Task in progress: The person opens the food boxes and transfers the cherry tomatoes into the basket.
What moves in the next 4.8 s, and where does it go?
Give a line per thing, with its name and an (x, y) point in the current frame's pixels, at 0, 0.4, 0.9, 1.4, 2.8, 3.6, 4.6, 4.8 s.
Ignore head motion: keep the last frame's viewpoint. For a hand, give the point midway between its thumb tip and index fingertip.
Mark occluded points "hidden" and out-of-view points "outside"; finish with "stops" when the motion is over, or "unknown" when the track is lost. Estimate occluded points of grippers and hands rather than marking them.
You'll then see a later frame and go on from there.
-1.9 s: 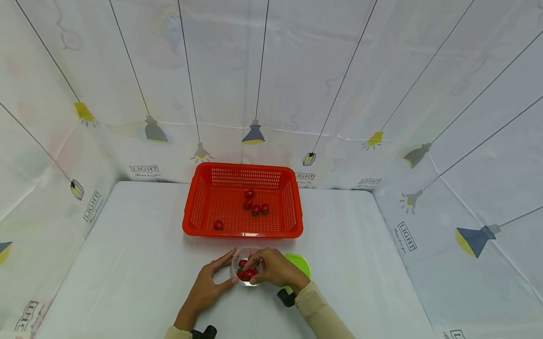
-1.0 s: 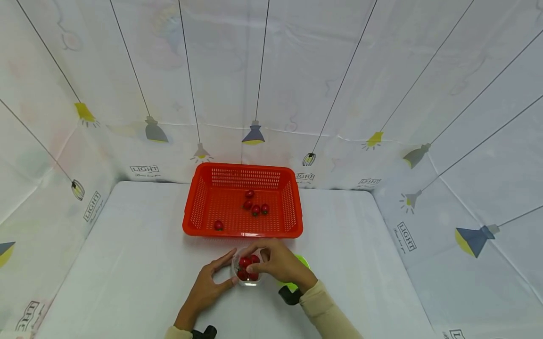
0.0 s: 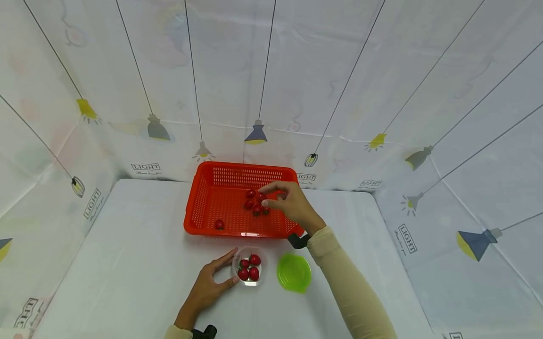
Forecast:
red cherry tomato: (260, 196) (256, 189) (254, 187) (256, 195) stops
right hand: (267, 196) (263, 188) (262, 186) (264, 194) (263, 218) (259, 256) (251, 263) (249, 266)

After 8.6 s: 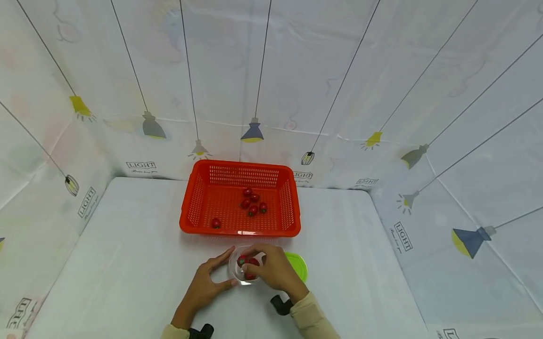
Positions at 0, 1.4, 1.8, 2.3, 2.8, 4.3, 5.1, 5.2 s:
red cherry tomato: (243, 261) (258, 198) (247, 185) (236, 178) (234, 186) (234, 201) (210, 193) (210, 193)
right hand: (249, 260) (265, 198) (254, 184) (243, 179) (240, 186) (245, 198) (251, 196) (254, 202)

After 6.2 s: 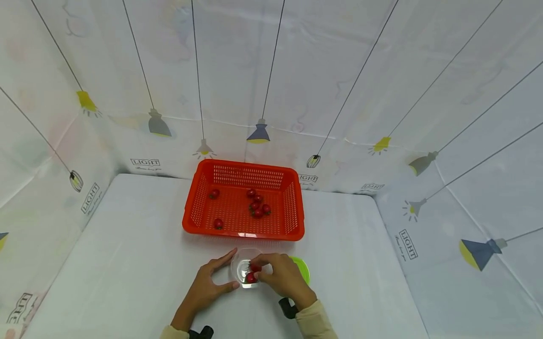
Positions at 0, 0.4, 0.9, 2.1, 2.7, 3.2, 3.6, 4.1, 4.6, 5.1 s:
red cherry tomato: (250, 278) (248, 277) (245, 277) (240, 273) (239, 272) (240, 272) (242, 267) (251, 251) (264, 223) (272, 199)
right hand: (259, 268) (257, 274) (253, 275) (250, 271) (249, 271) (247, 273) (250, 268) (256, 253) (269, 224) (277, 199)

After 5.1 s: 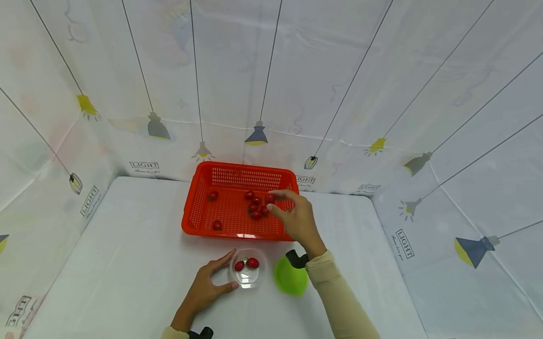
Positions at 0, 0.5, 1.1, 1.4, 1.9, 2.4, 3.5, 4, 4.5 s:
red cherry tomato: (270, 200) (257, 190) (245, 187) (242, 189) (241, 196) (243, 203) stops
right hand: (275, 199) (264, 190) (251, 188) (247, 190) (248, 196) (251, 202) (254, 200) (258, 236) (251, 258)

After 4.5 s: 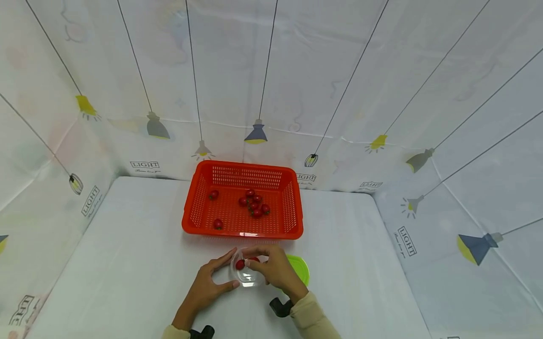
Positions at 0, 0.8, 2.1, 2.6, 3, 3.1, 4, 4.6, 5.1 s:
red cherry tomato: (240, 265) (240, 270) (244, 278) (244, 277) (244, 277) (245, 277) stops
left hand: (245, 263) (245, 263) (249, 266) (256, 265) stops
right hand: (251, 257) (248, 267) (252, 270) (253, 271) (252, 271) (252, 272) (254, 275) (249, 274) (254, 276)

